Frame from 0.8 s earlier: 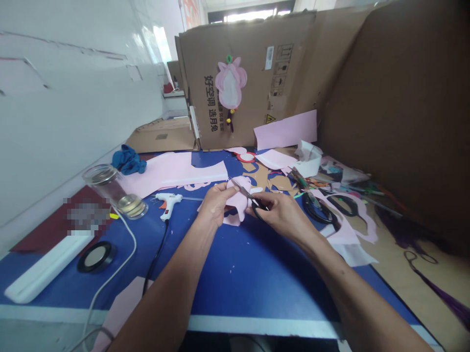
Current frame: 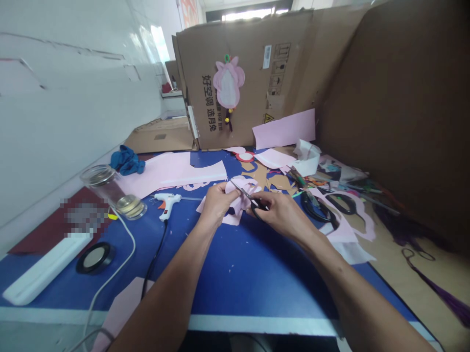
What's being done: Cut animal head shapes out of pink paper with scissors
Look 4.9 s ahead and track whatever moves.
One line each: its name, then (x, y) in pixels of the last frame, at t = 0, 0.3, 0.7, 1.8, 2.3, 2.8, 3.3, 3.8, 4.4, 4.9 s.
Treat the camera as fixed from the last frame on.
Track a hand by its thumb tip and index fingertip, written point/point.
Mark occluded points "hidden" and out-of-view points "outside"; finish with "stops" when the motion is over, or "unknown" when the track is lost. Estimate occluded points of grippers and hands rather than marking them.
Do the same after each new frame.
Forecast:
right hand: (252, 208)/(253, 210) (253, 207)/(251, 208) (254, 208)/(249, 206) (251, 208)/(249, 209) (251, 208)/(247, 205) stops

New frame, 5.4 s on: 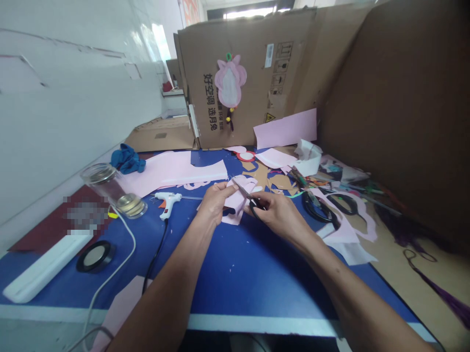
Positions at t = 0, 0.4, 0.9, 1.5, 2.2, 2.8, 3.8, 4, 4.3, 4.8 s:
black-handled scissors: (249, 197) (249, 196) (248, 197) (248, 196) (247, 195) (248, 196) (259, 193) (258, 197) (275, 178) (270, 180)
pink paper animal head cutout: (237, 198) (237, 198) (237, 199) (237, 199) (236, 199) (237, 199) (236, 204) (238, 206) (251, 189) (244, 191)
left hand: (242, 186)/(239, 188) (242, 187)/(239, 188) (241, 187)/(238, 189) (240, 187)/(237, 189) (241, 187)/(237, 190) (239, 186)/(238, 188) (236, 192)/(233, 192) (241, 196)/(238, 195) (235, 175)/(240, 180) (233, 184)/(228, 183)
right hand: (248, 207)/(246, 204) (246, 207)/(245, 205) (248, 207)/(247, 209) (255, 208)/(246, 204) (253, 208)/(245, 203) (254, 209)/(248, 208) (260, 198)/(253, 197) (258, 201)/(250, 203) (275, 175)/(266, 177) (272, 179)/(262, 179)

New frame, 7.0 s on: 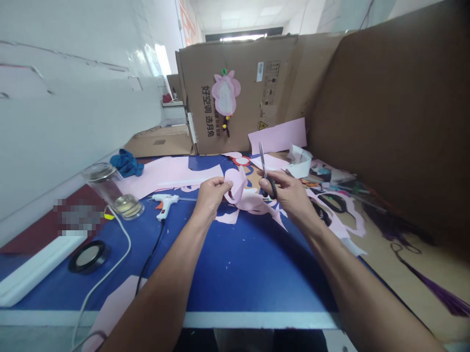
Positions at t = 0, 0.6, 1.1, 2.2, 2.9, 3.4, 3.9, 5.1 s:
black-handled scissors: (266, 174) (244, 197) (244, 196) (241, 194) stops
pink paper animal head cutout: (238, 189) (230, 183) (230, 184) (231, 185) (233, 185) stops
left hand: (235, 182)/(233, 187) (228, 178)/(225, 180) (227, 177)/(226, 180) (229, 180)/(226, 178) (232, 181)/(230, 186) stops
right hand: (256, 182)/(255, 174) (242, 206)/(237, 205) (241, 207)/(236, 202) (242, 207)/(240, 200) (242, 205)/(240, 197) stops

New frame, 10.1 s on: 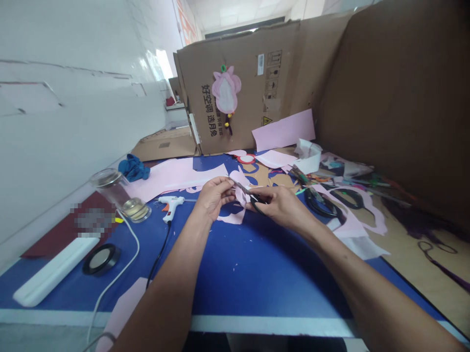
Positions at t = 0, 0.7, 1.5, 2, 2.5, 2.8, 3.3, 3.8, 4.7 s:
left hand: (236, 182)/(232, 184) (236, 184)/(232, 185) (236, 189)/(236, 189) stops
right hand: (248, 204)/(244, 198) (251, 205)/(246, 199) (254, 207)/(248, 203) (256, 206)/(250, 204) (256, 206)/(251, 203) (256, 207)/(250, 203) (253, 206)/(248, 203) (254, 205)/(250, 205) (254, 206)/(250, 206)

